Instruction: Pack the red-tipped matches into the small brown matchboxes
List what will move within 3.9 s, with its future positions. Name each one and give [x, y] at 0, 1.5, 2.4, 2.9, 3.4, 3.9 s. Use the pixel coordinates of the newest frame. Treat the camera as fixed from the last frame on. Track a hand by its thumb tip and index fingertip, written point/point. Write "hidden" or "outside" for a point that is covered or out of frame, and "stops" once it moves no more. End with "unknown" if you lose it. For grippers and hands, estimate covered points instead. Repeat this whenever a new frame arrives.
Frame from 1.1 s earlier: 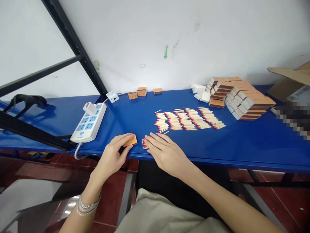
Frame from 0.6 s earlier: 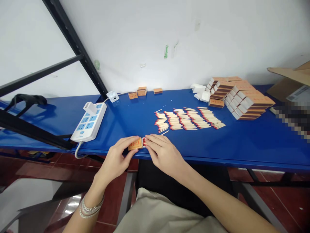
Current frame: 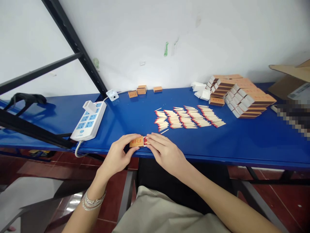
brown matchbox sleeve: [137, 142] [140, 142] [140, 142] [141, 143] [142, 143] [146, 143]
white matchbox tray filled with matches: [146, 140] [148, 141] [148, 142] [149, 142] [153, 142] [155, 142]
left hand: [138, 146]/[141, 136] [141, 147]/[145, 137] [144, 147]/[145, 136] [144, 146]/[145, 138] [145, 147]/[146, 137] [149, 147]/[148, 138]
right hand: [150, 145]/[144, 141] [154, 150]/[143, 143] [157, 148]/[146, 142] [156, 149]/[146, 143] [160, 145]/[150, 141] [161, 145]/[152, 138]

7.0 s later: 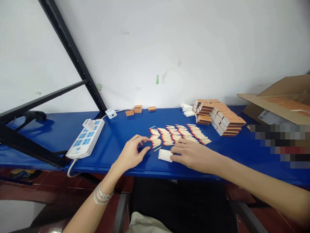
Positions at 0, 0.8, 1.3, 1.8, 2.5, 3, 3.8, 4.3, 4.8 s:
bunch of red-tipped matches: [155, 138] [154, 133] [152, 133] [150, 135] [147, 136] [147, 135] [146, 135] [148, 135] [150, 137]
left hand: [150, 147]/[151, 141] [155, 142]/[154, 125] [154, 140]/[153, 126] [151, 141]/[151, 128] [147, 138]/[149, 131] [146, 137]/[145, 134] [142, 136]/[143, 138] [143, 137]/[144, 136] [145, 138]/[145, 138]
right hand: [176, 156]/[174, 159] [157, 143]/[153, 123] [155, 131]/[154, 128] [153, 131]/[151, 131] [148, 143]/[146, 132] [148, 139]/[148, 136] [148, 138]/[146, 136] [151, 138]/[150, 137] [153, 140]/[151, 138]

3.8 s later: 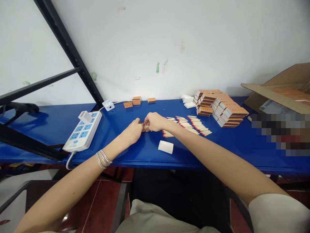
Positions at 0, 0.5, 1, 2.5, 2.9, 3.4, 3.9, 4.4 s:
bunch of red-tipped matches: [145, 127] [147, 127] [150, 130] [167, 144] [167, 145] [169, 145] [166, 147] [168, 145]
left hand: [141, 128]/[142, 131] [143, 129]/[143, 129] [145, 130]/[145, 131] [166, 147]/[166, 138] [171, 156]/[163, 141] [170, 153]/[166, 136] [167, 153]/[163, 138] [164, 152]/[162, 143]
right hand: [148, 131]/[145, 128] [151, 130]/[150, 129] [153, 132]/[151, 130] [173, 147]/[173, 142] [170, 145]/[171, 143] [171, 145]/[170, 141] [167, 146]/[160, 147] [169, 149]/[164, 143]

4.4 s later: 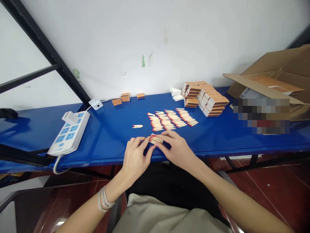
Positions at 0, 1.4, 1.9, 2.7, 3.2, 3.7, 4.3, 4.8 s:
bunch of red-tipped matches: [156, 138] [154, 139] [155, 139] [158, 138] [153, 137] [154, 140] [153, 141] [151, 142]
a few red-tipped matches: [138, 126] [147, 131] [154, 134] hidden hidden hidden hidden hidden
brown matchbox sleeve: [126, 95] [126, 95] [126, 95] [131, 107] [133, 138] [131, 142] [133, 144] [138, 143]
left hand: [153, 146]/[151, 138] [145, 131]/[145, 133] [153, 133]/[156, 132] [130, 109]/[129, 107] [138, 145]/[135, 138] [139, 149]/[136, 135] [138, 149]/[133, 139] [143, 150]/[140, 142]
right hand: [157, 142]/[153, 138] [153, 143]/[151, 128] [154, 144]/[152, 127] [158, 142]/[156, 131] [153, 141]/[151, 131] [155, 143]/[151, 133] [154, 146]/[150, 143] [152, 148]/[148, 145]

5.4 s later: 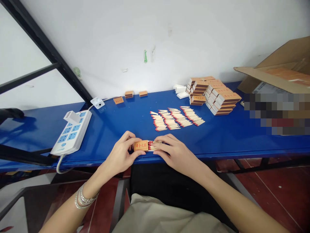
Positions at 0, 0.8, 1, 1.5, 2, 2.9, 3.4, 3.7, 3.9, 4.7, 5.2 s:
brown matchbox sleeve: [141, 146] [146, 146] [147, 146] [148, 147] [147, 146] [172, 95] [193, 84] hidden hidden hidden hidden
left hand: [146, 151]/[143, 143] [150, 152]/[146, 144] [150, 152]/[147, 144] [152, 153]/[150, 143] [152, 152]/[150, 143] [175, 99]/[170, 97] [196, 90]/[189, 85] [132, 94]/[131, 88] [130, 95]/[130, 90] [150, 112]/[149, 104] [160, 128]/[159, 114]
right hand: [157, 151]/[150, 148] [155, 150]/[150, 146] [157, 151]/[153, 141] [155, 151]/[153, 153] [154, 149]/[155, 150] [163, 145]/[160, 139] [164, 144]/[162, 141] [165, 141]/[163, 138] [172, 121]/[169, 119] [164, 114]/[160, 117] [163, 135]/[157, 135]

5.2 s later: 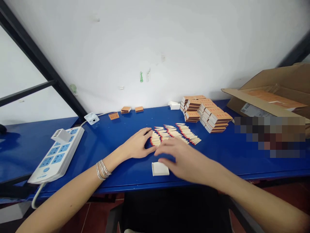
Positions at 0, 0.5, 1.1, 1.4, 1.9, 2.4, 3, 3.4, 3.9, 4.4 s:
bunch of red-tipped matches: [155, 138] [155, 141] [147, 146] [146, 148] [146, 147] [147, 147] [150, 146] [164, 164] [164, 164] [162, 166]
left hand: [158, 148]/[156, 132] [155, 148]/[155, 138] [146, 151]/[148, 142] [144, 152]/[148, 145] [144, 151]/[148, 146] [141, 151]/[144, 147] [140, 149]/[145, 148] [146, 170]/[156, 167] [147, 169]/[161, 157] [150, 163]/[161, 160]
right hand: [161, 158]/[154, 159] [160, 145]/[157, 138] [152, 146]/[148, 145] [148, 153]/[147, 143] [148, 151]/[147, 149] [150, 152]/[150, 150] [151, 149]/[151, 149] [163, 167]/[165, 167] [165, 170]/[163, 165] [164, 165]/[163, 163]

